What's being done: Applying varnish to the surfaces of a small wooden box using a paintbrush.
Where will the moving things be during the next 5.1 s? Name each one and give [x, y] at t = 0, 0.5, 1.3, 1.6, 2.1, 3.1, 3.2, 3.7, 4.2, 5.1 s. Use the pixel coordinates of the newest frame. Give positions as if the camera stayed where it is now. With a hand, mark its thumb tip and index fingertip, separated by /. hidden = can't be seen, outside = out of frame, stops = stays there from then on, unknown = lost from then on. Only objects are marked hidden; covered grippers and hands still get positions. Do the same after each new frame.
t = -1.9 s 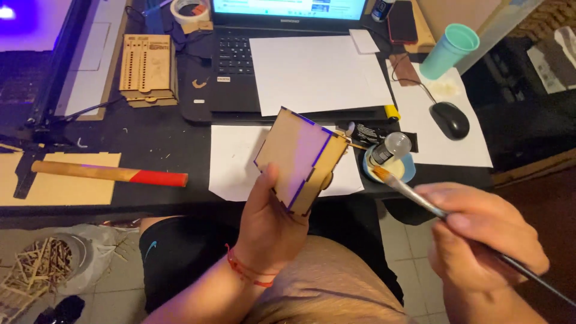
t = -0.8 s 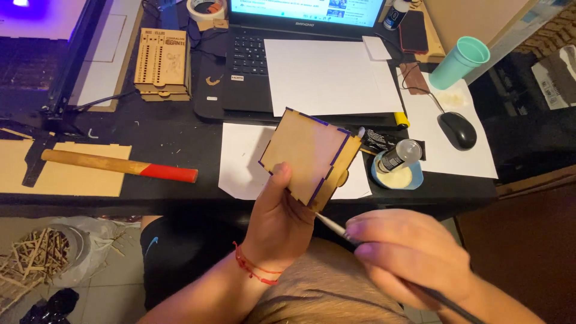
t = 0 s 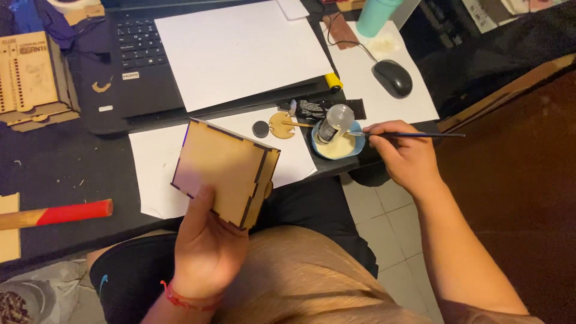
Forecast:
small plain wooden box: [225, 173] [228, 175] [232, 168] [222, 164] [207, 167] [201, 163] [197, 164] [201, 165] [201, 167] [196, 170]
black-handled paintbrush: [403, 135] [390, 148] [402, 150] [358, 200] [326, 229] [312, 246] [307, 259] [331, 228] [327, 254] [318, 249]
left hand: [207, 187]/[219, 157] [210, 188]/[218, 158] [210, 183]/[228, 159] [191, 184]/[211, 158] [175, 188]/[196, 155] [168, 186]/[184, 150] [165, 186]/[186, 148] [166, 189]/[189, 149] [169, 188]/[192, 153] [154, 194]/[185, 147]
right hand: [374, 137]/[370, 135] [360, 148]/[358, 146] [407, 146]/[410, 151] [318, 187]/[330, 181] [288, 214]/[289, 210] [284, 236]/[287, 230] [285, 254]/[287, 248] [300, 230]/[307, 223] [299, 248]/[302, 241] [265, 238]/[280, 226]

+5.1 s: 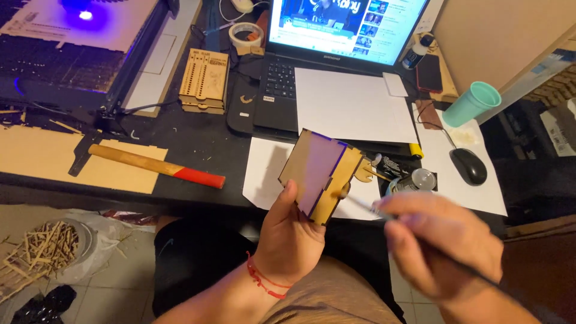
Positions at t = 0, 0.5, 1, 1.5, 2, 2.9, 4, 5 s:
black-handled paintbrush: [434, 248] [462, 213] [482, 211] [484, 223] [474, 189] [468, 240] [400, 276] [427, 246]
right hand: [390, 229]/[404, 225] [416, 197]/[425, 194] [450, 196]/[455, 193] [436, 203]/[439, 200] [427, 178]/[434, 178] [417, 236]/[428, 228] [387, 268]/[380, 255] [389, 239]/[398, 229]

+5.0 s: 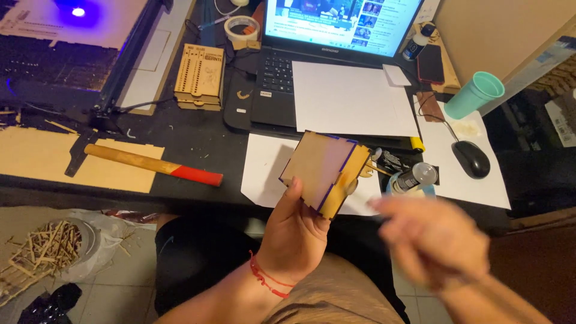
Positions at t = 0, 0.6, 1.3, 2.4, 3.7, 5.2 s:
small plain wooden box: [324, 173] [323, 172] [330, 179] [293, 197] [326, 208] [330, 223]
black-handled paintbrush: [428, 243] [429, 264] [482, 239] [516, 231] [473, 212] [430, 257]
left hand: [294, 179]/[317, 157] [293, 178]/[320, 156] [300, 182]/[324, 165] [264, 199]/[285, 186] [296, 192]/[339, 190] [311, 246]/[339, 205]
right hand: [389, 236]/[398, 226] [390, 251]/[396, 241] [431, 220]/[438, 213] [474, 213]/[477, 212] [471, 206]/[470, 210] [397, 242]/[396, 240]

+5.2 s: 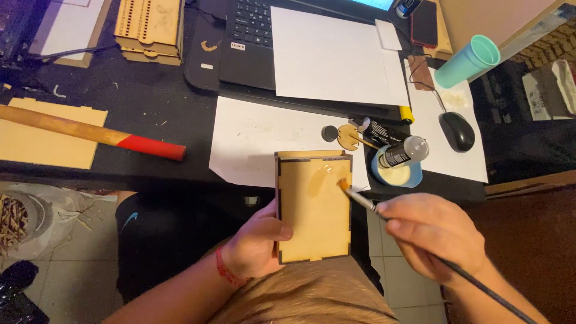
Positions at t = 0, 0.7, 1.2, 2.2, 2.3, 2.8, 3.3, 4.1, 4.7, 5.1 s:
small plain wooden box: [313, 207] [317, 211] [317, 215] [313, 207] [315, 208] [316, 206] [323, 203] [316, 201] [322, 209] [327, 212]
black-handled paintbrush: [428, 249] [461, 238] [459, 246] [412, 249] [388, 256] [376, 264] [376, 264] [389, 248] [403, 260] [413, 262]
left hand: [291, 234]/[324, 185] [291, 241]/[324, 195] [291, 244]/[324, 200] [305, 251]/[317, 184] [311, 248]/[321, 183] [315, 247]/[319, 184] [323, 245]/[334, 203] [311, 243]/[314, 183] [313, 247]/[323, 190] [311, 250]/[326, 192]
right hand: [391, 231]/[389, 228] [415, 233]/[408, 227] [420, 241]/[419, 233] [375, 224]/[378, 220] [362, 233]/[367, 227] [349, 246]/[356, 237] [341, 248]/[349, 241] [355, 227]/[359, 221] [367, 251]/[353, 240] [364, 243]/[354, 238]

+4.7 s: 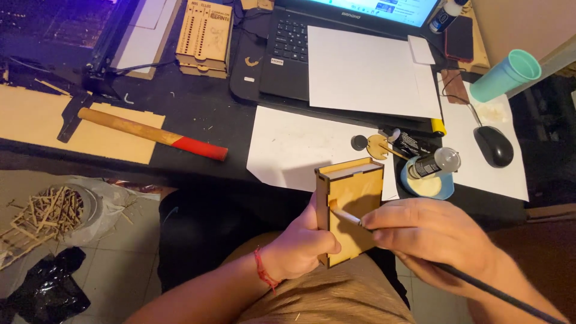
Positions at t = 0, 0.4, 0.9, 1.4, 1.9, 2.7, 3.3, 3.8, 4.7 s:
small plain wooden box: [349, 212] [354, 215] [350, 214] [340, 204] [346, 215] [349, 220] [345, 211] [346, 211] [328, 208]
black-handled paintbrush: [428, 259] [437, 260] [435, 245] [428, 254] [488, 251] [509, 236] [453, 302] [441, 308] [524, 212]
left hand: [339, 246]/[351, 195] [338, 249]/[353, 196] [336, 248]/[355, 185] [337, 247]/[343, 189] [326, 250]/[352, 207] [321, 253]/[358, 211] [320, 243]/[353, 200] [322, 238]/[355, 199] [312, 229]/[336, 204]
right hand: [392, 248]/[379, 238] [389, 239]/[380, 235] [397, 232]/[393, 225] [401, 231]/[399, 240] [437, 231]/[438, 224] [449, 237]/[445, 228] [445, 289]/[418, 281] [435, 308]/[418, 296] [481, 202]/[483, 199]

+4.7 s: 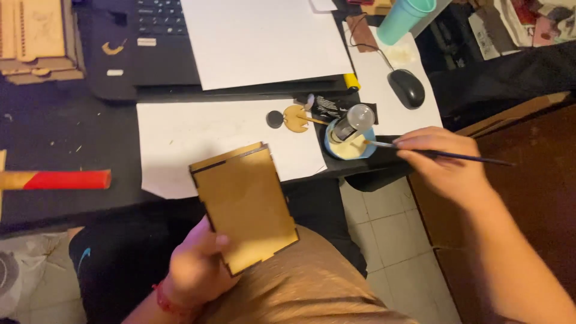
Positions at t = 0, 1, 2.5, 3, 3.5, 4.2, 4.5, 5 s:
small plain wooden box: [244, 208] [240, 210] [247, 200] [234, 191] [238, 197] [252, 204] [255, 209] [258, 204]
black-handled paintbrush: [436, 153] [413, 145] [328, 252] [316, 258] [334, 232] [317, 268] [320, 248] [287, 300]
left hand: [227, 240]/[255, 200] [214, 224]/[245, 201] [192, 191]/[259, 165] [180, 191]/[240, 156] [184, 196]/[249, 164] [193, 201]/[262, 171] [202, 199]/[271, 177] [208, 196]/[267, 180]
right hand: [399, 153]/[401, 150] [386, 151]/[383, 145] [310, 251]/[309, 243] [308, 257]/[299, 246] [307, 226]/[312, 221] [293, 263]/[290, 258] [279, 247]/[274, 245] [285, 314]/[264, 289]

